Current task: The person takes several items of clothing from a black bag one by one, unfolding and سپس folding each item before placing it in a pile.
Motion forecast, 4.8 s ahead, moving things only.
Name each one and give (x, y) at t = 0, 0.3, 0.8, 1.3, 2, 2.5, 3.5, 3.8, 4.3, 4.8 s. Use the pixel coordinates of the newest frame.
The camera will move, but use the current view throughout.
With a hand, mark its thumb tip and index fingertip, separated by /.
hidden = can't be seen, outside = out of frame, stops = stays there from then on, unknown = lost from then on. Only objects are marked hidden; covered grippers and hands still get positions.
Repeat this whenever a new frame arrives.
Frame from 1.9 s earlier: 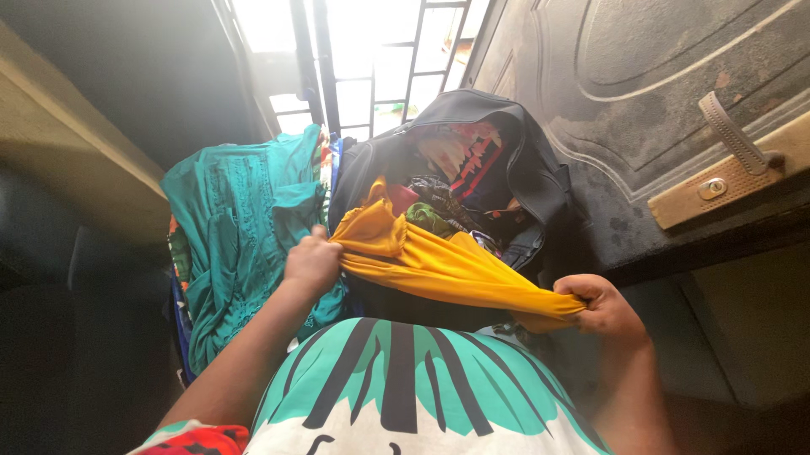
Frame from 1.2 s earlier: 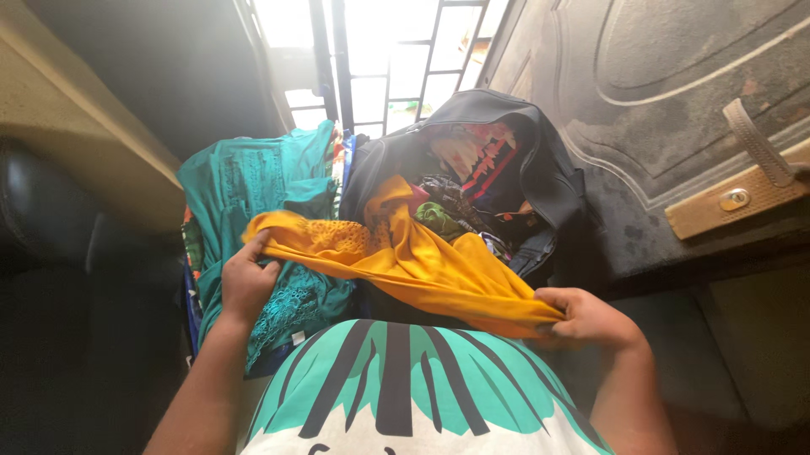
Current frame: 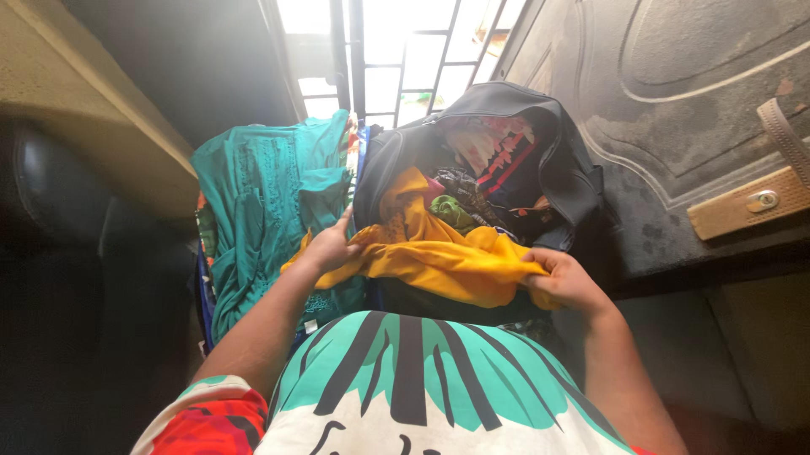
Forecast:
mustard yellow blouse: (428, 257) (411, 252) (394, 257) (363, 259) (400, 264) (412, 261) (435, 194) (421, 200) (408, 205) (417, 214)
left hand: (361, 247)/(350, 218) (308, 219)/(327, 216) (325, 264)/(337, 224) (213, 266)/(194, 229) (277, 267)/(291, 237) (297, 262)/(298, 250) (322, 208)/(330, 189) (315, 243)/(327, 227) (314, 293)/(320, 282) (314, 295)/(320, 286)
right hand: (521, 280)/(518, 269) (524, 294)/(519, 282) (431, 257)/(416, 207) (451, 241)/(453, 229) (515, 220)/(517, 199) (513, 243)/(506, 237) (529, 266)/(544, 246) (506, 272)/(527, 272) (511, 272)/(508, 265) (555, 241)/(541, 231)

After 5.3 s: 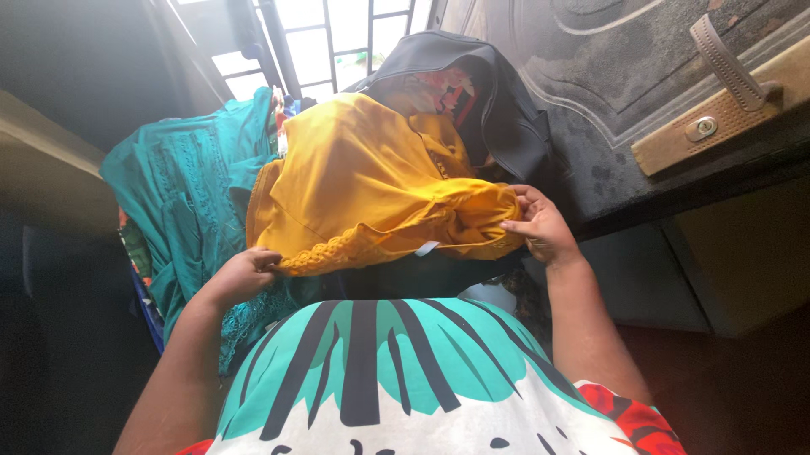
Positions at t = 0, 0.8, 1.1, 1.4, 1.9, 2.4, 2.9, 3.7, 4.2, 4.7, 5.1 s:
left hand: (271, 273)/(281, 257) (273, 268)/(267, 259) (275, 274)/(279, 262) (272, 280)/(279, 266) (265, 292)/(273, 281) (278, 285)/(277, 289) (286, 265)/(298, 251) (295, 280)/(291, 274) (297, 280)/(297, 266) (296, 279)/(292, 261) (280, 275)/(282, 256)
right hand: (506, 225)/(505, 195) (504, 228)/(506, 215) (469, 240)/(468, 214) (421, 246)/(406, 230) (441, 216)/(436, 197) (457, 262)/(459, 249) (506, 231)/(499, 219) (488, 225)/(499, 212) (476, 262)/(479, 248) (496, 257)/(480, 241) (486, 235)/(479, 218)

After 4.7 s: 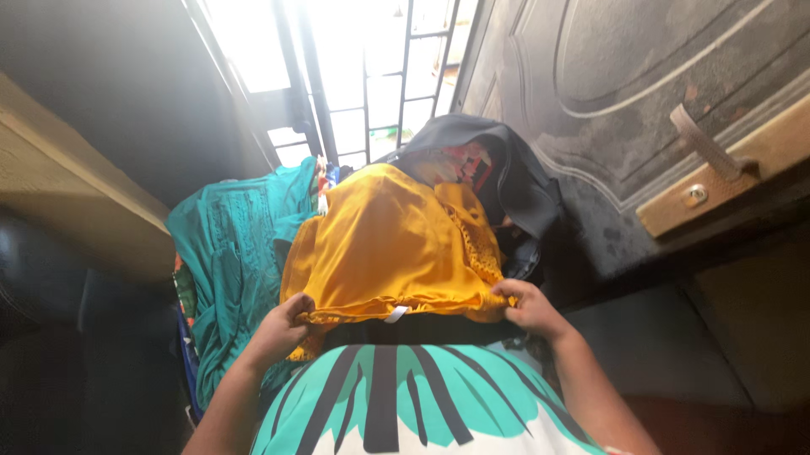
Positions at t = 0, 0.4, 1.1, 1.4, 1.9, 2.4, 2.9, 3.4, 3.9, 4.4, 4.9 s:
mustard yellow blouse: (392, 246) (386, 244) (391, 266) (402, 243) (436, 101) (413, 231) (396, 243) (381, 250) (367, 279) (311, 286) (201, 64)
left hand: (316, 327)/(313, 309) (301, 322)/(304, 304) (292, 351)/(296, 341) (307, 234)/(318, 231) (267, 115)/(256, 89) (281, 295)/(301, 273) (280, 326)/(295, 320) (253, 328)/(269, 305) (208, 411)/(226, 404) (96, 336)/(120, 324) outside
right hand: (508, 311)/(492, 295) (497, 289)/(490, 272) (521, 325)/(509, 304) (501, 232)/(482, 232) (611, 130)/(617, 77) (551, 294)/(533, 263) (552, 304)/(535, 283) (548, 307)/(528, 283) (535, 317)/(508, 294) (433, 229)/(418, 224) outside

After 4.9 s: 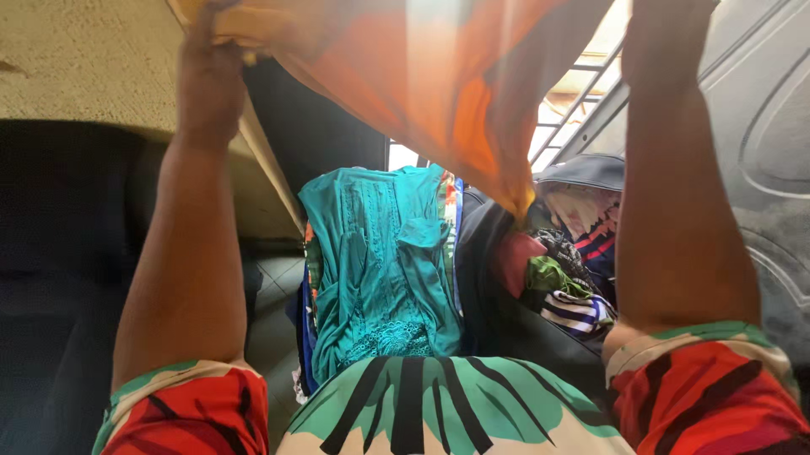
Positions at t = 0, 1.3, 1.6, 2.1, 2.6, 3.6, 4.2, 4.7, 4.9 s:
mustard yellow blouse: (437, 70) (406, 236) (400, 106) (390, 189) (398, 242) (374, 262) (376, 268) (389, 255) (389, 255)
left hand: (234, 43)/(252, 26) (305, 228)/(304, 222) (234, 105)/(244, 87) (294, 246)/(298, 233) (313, 310)/(313, 301) (300, 377)/(299, 366) (296, 374)/(295, 357) (377, 338)/(365, 308) (377, 348)/(361, 315)
right hand: (588, 25)/(583, 14) (499, 223)/(497, 219) (577, 76)/(567, 62) (521, 234)/(513, 221) (487, 294)/(490, 283) (470, 346)/(469, 337) (470, 365)/(459, 357) (454, 326)/(434, 301) (463, 325)/(447, 298)

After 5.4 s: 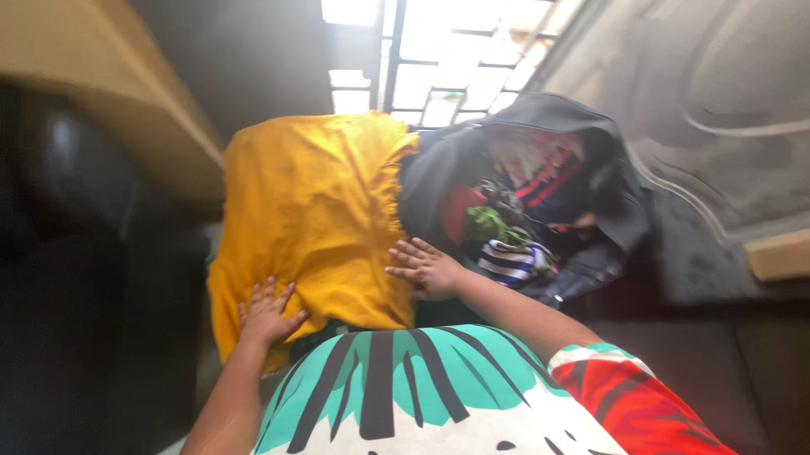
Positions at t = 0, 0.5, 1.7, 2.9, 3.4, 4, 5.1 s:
dark green elastic-waist shorts: hidden hidden hidden (458, 259) (461, 252) (453, 256) (516, 229)
lime green garment: (494, 225) (494, 225) (527, 222) (685, 275) stops
blue and white striped garment: (510, 262) (510, 262) (512, 274) (497, 279) (529, 269) (589, 285) (589, 285)
left hand: (307, 314)/(291, 285) (298, 299)/(282, 275) (486, 207)/(485, 197) (468, 275)/(467, 251) (451, 273)/(456, 261) (441, 270)/(441, 265) (494, 212)/(502, 188)
right hand: (411, 294)/(390, 268) (495, 282)/(502, 255) (501, 304)/(496, 287) (500, 310)/(496, 292) (544, 302)/(530, 277) outside (536, 236)/(545, 205)

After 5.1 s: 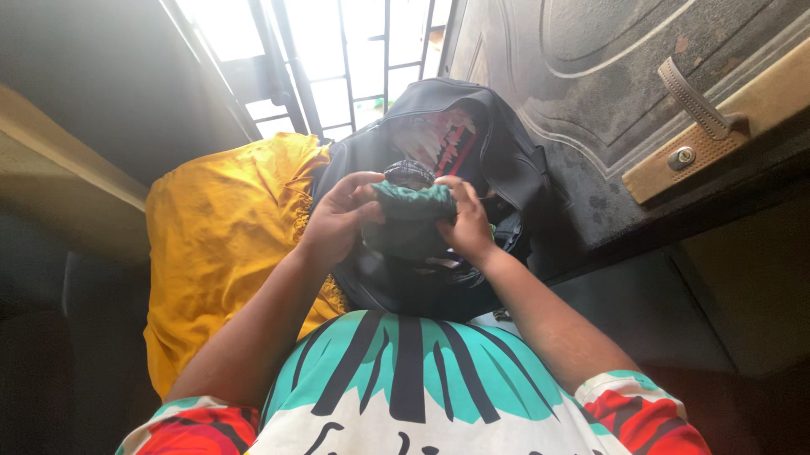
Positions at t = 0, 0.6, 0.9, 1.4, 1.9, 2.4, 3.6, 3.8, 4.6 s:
dark green elastic-waist shorts: (411, 217) (401, 225) (405, 225) (413, 179) (431, 200) (434, 237) (418, 209) (427, 154) (422, 218)
left hand: (376, 207)/(380, 182) (361, 205)/(346, 188) (353, 216)/(356, 183) (344, 136)/(355, 122) (372, 207)/(385, 181) (362, 199)/(374, 190) (359, 183)/(362, 169) (362, 212)/(369, 206) (370, 208)/(374, 196)
right hand: (441, 219)/(438, 188) (435, 226)/(429, 204) (469, 204)/(457, 177) (498, 179)/(492, 144) (490, 212)/(492, 191) (500, 190)/(472, 170) (506, 196)/(496, 176) (500, 212)/(488, 198) (489, 212)/(487, 192)

